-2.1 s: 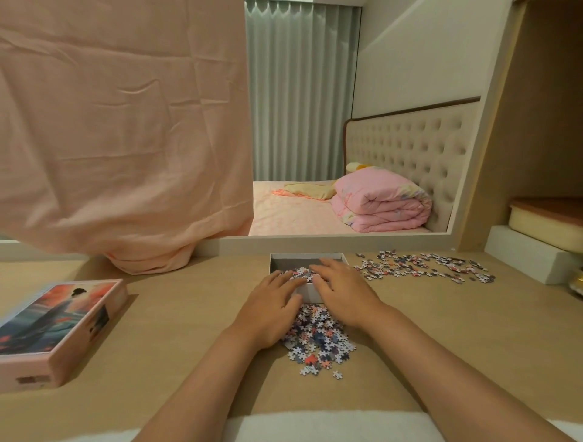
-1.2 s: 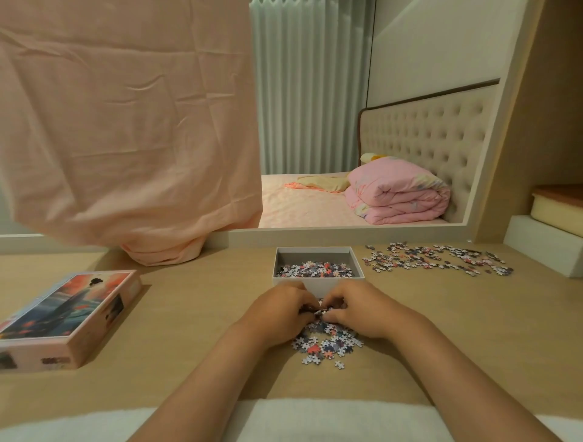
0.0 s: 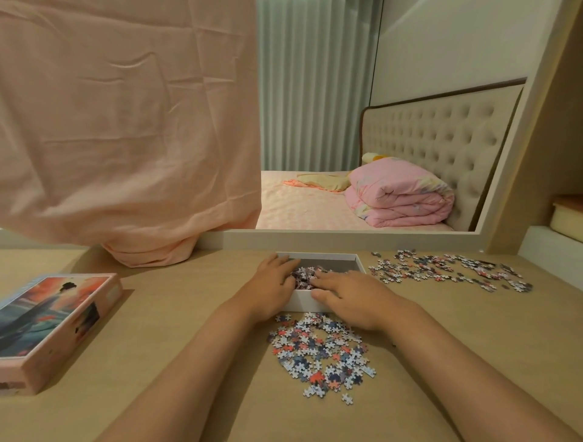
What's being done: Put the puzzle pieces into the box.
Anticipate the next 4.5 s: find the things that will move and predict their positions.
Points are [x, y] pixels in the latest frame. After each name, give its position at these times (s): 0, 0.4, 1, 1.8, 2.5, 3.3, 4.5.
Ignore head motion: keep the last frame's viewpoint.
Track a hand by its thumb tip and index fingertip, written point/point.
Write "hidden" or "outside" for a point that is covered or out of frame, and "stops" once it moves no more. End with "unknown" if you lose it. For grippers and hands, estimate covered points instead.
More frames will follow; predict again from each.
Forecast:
heap of jigsaw puzzle pieces: [321, 353] [321, 353] [321, 353] [322, 352] [329, 362] [329, 362] [316, 346]
left hand: [293, 273]/[298, 255] [312, 283]/[314, 277] [309, 284]/[315, 272] [314, 352]/[313, 312] [317, 296]/[319, 294] [311, 287]/[317, 274] [309, 371]/[308, 320]
right hand: [313, 288]/[308, 277] [316, 289]/[316, 281] [331, 276]/[318, 271] [321, 362]/[321, 308] [327, 296]/[321, 296] [326, 280]/[314, 276] [322, 381]/[327, 323]

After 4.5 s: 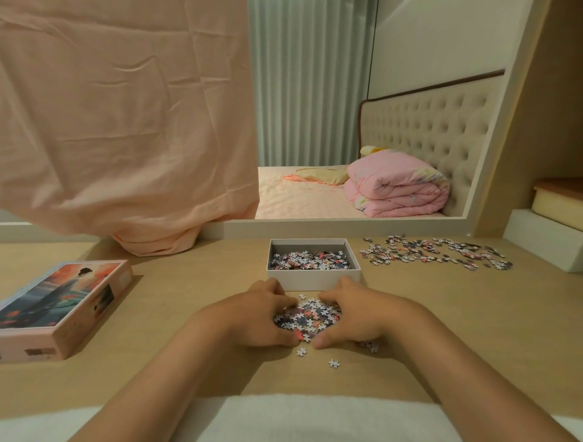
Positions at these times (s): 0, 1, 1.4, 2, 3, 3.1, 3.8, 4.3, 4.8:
heap of jigsaw puzzle pieces: [309, 319] [321, 328] [321, 328] [321, 328] [335, 331] [334, 329] [334, 319] [316, 324] [313, 322]
left hand: [302, 337]/[301, 296] [306, 238]/[305, 239] [292, 242]/[300, 241] [299, 255]/[304, 252] [348, 361]/[343, 299] [346, 345]/[342, 300] [353, 328]/[348, 316] [297, 330]/[303, 311] [291, 326]/[288, 319]
right hand: [312, 345]/[319, 298] [313, 236]/[309, 234] [324, 241]/[319, 248] [323, 254]/[314, 254] [373, 317]/[356, 303] [366, 311]/[348, 306] [354, 318]/[347, 315] [330, 317]/[331, 312] [330, 307]/[324, 301]

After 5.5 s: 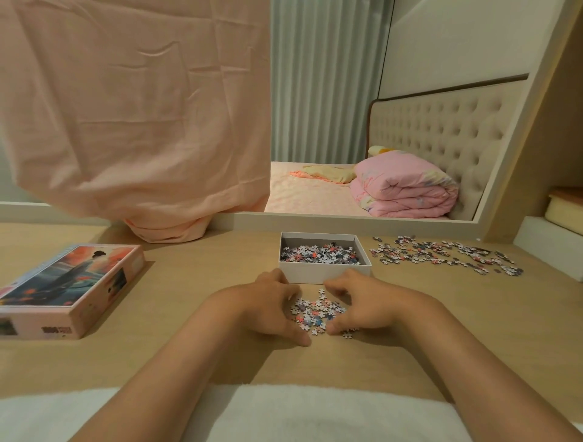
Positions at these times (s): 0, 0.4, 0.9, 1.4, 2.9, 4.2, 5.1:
left hand: [311, 336]/[301, 289] [311, 328]/[303, 292] [320, 313]/[317, 299] [316, 299]/[319, 292] [286, 303]/[291, 291] [313, 319]/[317, 305] [322, 256]/[318, 249]
right hand: [323, 328]/[336, 306] [337, 330]/[323, 291] [322, 314]/[317, 298] [322, 301]/[323, 298] [334, 321]/[327, 294] [316, 325]/[319, 310] [319, 257]/[322, 250]

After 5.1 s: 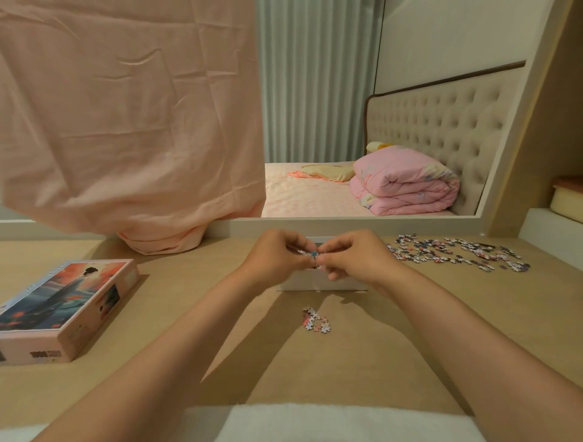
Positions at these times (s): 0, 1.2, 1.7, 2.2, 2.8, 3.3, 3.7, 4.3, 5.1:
heap of jigsaw puzzle pieces: [316, 321] [316, 318] [313, 321] [314, 319] [316, 241] hidden hidden hidden hidden
left hand: [319, 262]/[315, 254] [309, 320]/[313, 298] [313, 324]/[314, 308] [314, 325]/[313, 313] [317, 242]/[316, 239] [304, 273]/[308, 274] [316, 309]/[317, 301] [299, 279]/[297, 275] [296, 264]/[289, 237]
right hand: [316, 263]/[319, 256] [323, 328]/[316, 310] [316, 328]/[315, 310] [315, 328]/[317, 315] [319, 245]/[318, 237] [315, 286]/[308, 287] [312, 299]/[309, 300] [310, 329]/[301, 321] [305, 267]/[299, 262]

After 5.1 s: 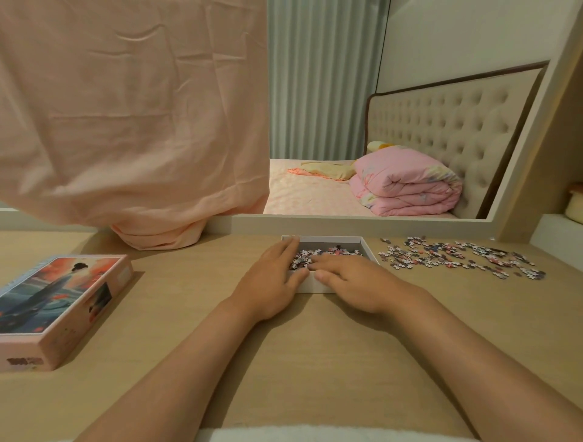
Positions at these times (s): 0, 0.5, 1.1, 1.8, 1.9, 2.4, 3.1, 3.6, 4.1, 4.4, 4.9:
batch of loose jigsaw puzzle pieces: [457, 256] [457, 256] [457, 256] [454, 250] [453, 250] [451, 254] [453, 267] [462, 273] [447, 283] [436, 299] [411, 322]
left hand: [305, 266]/[296, 236] [325, 267]/[325, 260] [312, 267]/[309, 240] [427, 260]/[397, 238] [425, 258]/[397, 235] [433, 244]/[431, 242] [447, 236]/[449, 240] [473, 253]/[465, 241] [449, 266]/[441, 246] [442, 287]/[429, 261] [403, 285]/[412, 256]
right hand: [315, 270]/[307, 263] [324, 265]/[324, 257] [326, 256]/[324, 242] [441, 253]/[443, 237] [436, 251]/[438, 233] [446, 247]/[433, 244] [471, 250]/[455, 243] [477, 251]/[475, 240] [448, 265]/[440, 247] [437, 280]/[429, 263] [411, 295]/[397, 279]

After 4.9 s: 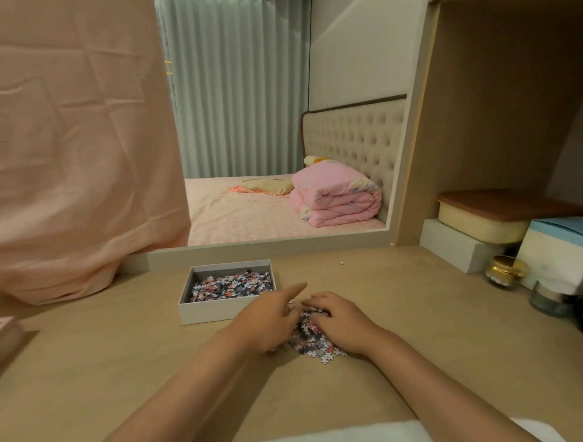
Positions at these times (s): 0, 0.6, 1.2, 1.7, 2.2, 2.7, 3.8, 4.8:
open white puzzle box: [228, 291] [230, 281] [236, 280] [236, 280] [236, 280] [235, 280] [247, 288] [247, 288]
batch of loose jigsaw puzzle pieces: [312, 335] [278, 344] [296, 350] [296, 350] [263, 358] [263, 351] [261, 359] [259, 356]
left hand: [298, 304]/[307, 276] [256, 286]/[272, 272] [311, 301]/[315, 302] [315, 317]/[308, 309] [266, 340]/[274, 306] [221, 302]/[229, 279] [244, 334]/[247, 330] [234, 286]/[242, 281]
right hand: [311, 310]/[301, 297] [273, 321]/[264, 309] [331, 272]/[340, 261] [317, 296]/[313, 297] [254, 323]/[260, 297] [265, 293]/[255, 273] [253, 335]/[249, 327] [249, 290]/[242, 281]

